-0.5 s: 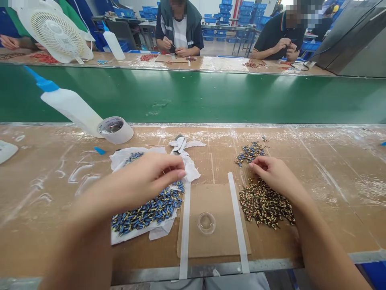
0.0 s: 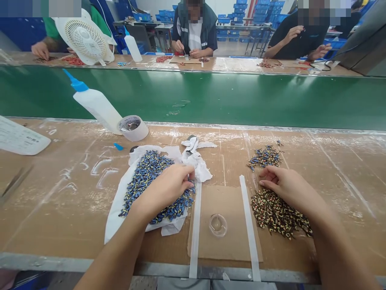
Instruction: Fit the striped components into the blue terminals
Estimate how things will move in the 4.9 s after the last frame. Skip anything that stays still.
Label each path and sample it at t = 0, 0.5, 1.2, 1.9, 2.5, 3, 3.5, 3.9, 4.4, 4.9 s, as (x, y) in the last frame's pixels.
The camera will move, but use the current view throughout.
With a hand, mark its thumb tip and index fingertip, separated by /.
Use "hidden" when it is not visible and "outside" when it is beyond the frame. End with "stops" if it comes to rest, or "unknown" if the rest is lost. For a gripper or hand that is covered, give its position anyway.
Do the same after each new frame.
thin wooden toothpick: (217, 222) (217, 222) (217, 222) (217, 222) (217, 222) (217, 222) (217, 222) (217, 222) (219, 221) (231, 199)
small blue terminal: hidden hidden (193, 174) (212, 186) (217, 189) (222, 191) stops
left hand: (190, 183)/(189, 184) (191, 189)/(192, 189) (190, 176)/(193, 177) (205, 187)/(211, 190) (213, 189)/(220, 193) (221, 191)/(227, 195) (225, 195)/(228, 199) (218, 193)/(219, 196) (221, 192)/(220, 195) (226, 195)/(225, 198)
right hand: (262, 182)/(263, 182) (253, 180)/(250, 179) (250, 179)/(246, 181) (248, 181)/(245, 181) (248, 179)/(245, 182) (248, 176)/(246, 179) (228, 191)/(227, 193) (222, 212)/(222, 212) (220, 215)/(224, 222) (233, 192)/(232, 195)

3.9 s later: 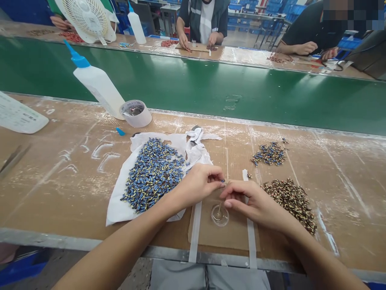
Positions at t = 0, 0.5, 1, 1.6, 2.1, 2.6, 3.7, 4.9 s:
thin wooden toothpick: (220, 211) (220, 211) (234, 191) (236, 179) (234, 180) (233, 183) (239, 185) (220, 212)
left hand: (220, 184)/(222, 188) (224, 183)/(223, 187) (229, 187)/(227, 190) (231, 190)/(228, 192) (231, 189)/(227, 191) (229, 190)/(228, 192) (229, 190)/(230, 189) (228, 183)/(229, 185)
right hand: (225, 203)/(224, 203) (222, 206)/(225, 212) (238, 184)/(236, 187) (244, 178)/(243, 177) (241, 181)/(240, 180) (240, 183)/(240, 183) (249, 189)/(248, 189) (245, 174)/(247, 176)

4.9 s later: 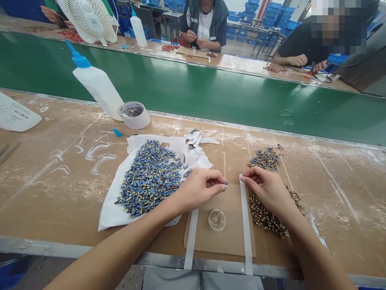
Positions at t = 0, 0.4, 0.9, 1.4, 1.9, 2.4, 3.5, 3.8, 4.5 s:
small blue terminal: (226, 183) (226, 183) (226, 184) (227, 189) (225, 189) (225, 183) (223, 188) (223, 189) (248, 164)
small brown and yellow striped component: (242, 177) (230, 181) (230, 184) (230, 188) (228, 188) (228, 183) (226, 187) (225, 187) (251, 164)
left hand: (227, 187)/(227, 189) (226, 187)/(228, 190) (225, 184)/(225, 187) (223, 185)/(222, 193) (221, 187)/(219, 195) (223, 186)/(226, 186) (214, 192)/(216, 198) (214, 193)/(217, 198) (185, 159)/(178, 167)
right hand: (243, 178)/(244, 180) (233, 184)/(231, 182) (231, 186)/(232, 188) (233, 190)/(237, 195) (229, 191)/(233, 195) (231, 184)/(232, 186) (227, 188)/(230, 195) (226, 188)/(231, 196) (253, 169)/(252, 171)

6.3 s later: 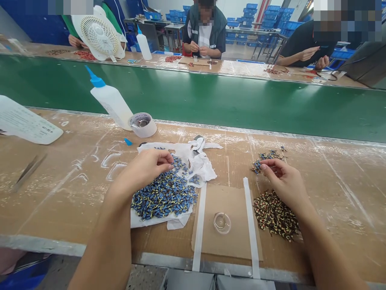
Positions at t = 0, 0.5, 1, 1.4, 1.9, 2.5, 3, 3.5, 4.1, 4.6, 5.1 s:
thin wooden toothpick: (223, 220) (223, 220) (223, 220) (223, 220) (225, 217) (225, 219) (230, 209) (238, 187) (234, 188) stops
small blue terminal: (173, 164) (220, 180) (226, 188) (227, 189) (226, 187) (226, 186) (228, 190) (229, 192) stops
left hand: (173, 166)/(173, 167) (215, 182)/(218, 184) (223, 189)/(224, 193) (226, 191)/(231, 192) (222, 191)/(227, 194) (221, 189)/(225, 191) (226, 193)/(229, 194) (231, 197)/(231, 196) stops
right hand: (263, 166)/(261, 166) (232, 187)/(229, 183) (231, 191)/(230, 192) (231, 192)/(230, 194) (228, 213)/(229, 214) (224, 214)/(225, 218) (234, 200)/(234, 203) (245, 186)/(246, 184) (239, 190)/(239, 188) (238, 191)/(237, 191) (244, 192)/(242, 191)

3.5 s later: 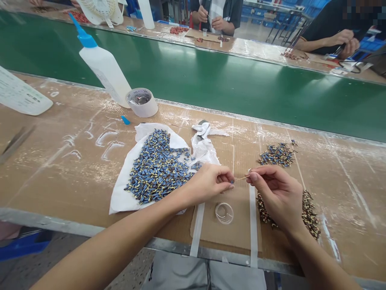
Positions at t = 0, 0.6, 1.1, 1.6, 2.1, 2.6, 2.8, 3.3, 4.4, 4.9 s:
thin wooden toothpick: (242, 177) (238, 178) (237, 180) (239, 181) (225, 208) stops
small blue terminal: (232, 182) (232, 182) (232, 183) (230, 184) (230, 180) (230, 179) (230, 178) (230, 174) (233, 178) (231, 182)
small brown and yellow striped component: hidden hidden hidden hidden hidden hidden (263, 186) (249, 173) (237, 177) (234, 181)
left hand: (234, 187)/(234, 186) (232, 187)/(234, 187) (232, 188)/(232, 189) (231, 188)/(232, 189) (229, 183)/(229, 185) (229, 182)/(229, 183) (229, 182)/(229, 183) (229, 178)/(232, 178) (228, 176)/(228, 182) (226, 180)/(225, 185)
right hand: (251, 177)/(253, 175) (244, 181)/(244, 179) (243, 182)/(242, 182) (250, 184)/(248, 183) (240, 202)/(233, 194) (268, 187)/(269, 189) (266, 185)/(268, 189) (249, 176)/(251, 176) (238, 181)/(240, 184) (234, 184)/(237, 187)

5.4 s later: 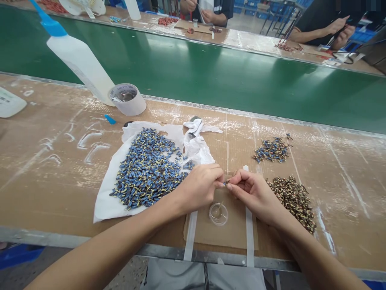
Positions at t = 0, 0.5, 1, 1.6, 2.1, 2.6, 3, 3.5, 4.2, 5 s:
small blue terminal: (225, 184) (224, 173) (223, 178) (223, 177) (222, 176) (223, 179) (224, 175) (269, 152) (271, 153) hidden
small brown and yellow striped component: (228, 181) (227, 172) (226, 177) (226, 175) (226, 174) (226, 178) (226, 174) (272, 150) (274, 151) hidden
small blue terminal: hidden hidden hidden hidden hidden hidden hidden hidden (165, 144) (208, 159)
left hand: (217, 182)/(219, 187) (219, 172)/(219, 178) (218, 178)/(218, 183) (218, 178)/(219, 182) (219, 177)/(219, 182) (217, 180)/(217, 186) (220, 178)/(220, 183) (172, 145)/(167, 145) (167, 147)/(161, 148) (206, 162)/(209, 165)
right hand: (228, 186)/(233, 190) (230, 177)/(229, 176) (226, 178)/(229, 185) (226, 177)/(229, 184) (228, 175)/(229, 182) (225, 178)/(228, 187) (228, 176)/(229, 184) (271, 151)/(269, 153) (275, 149)/(274, 146) (237, 186)/(232, 186)

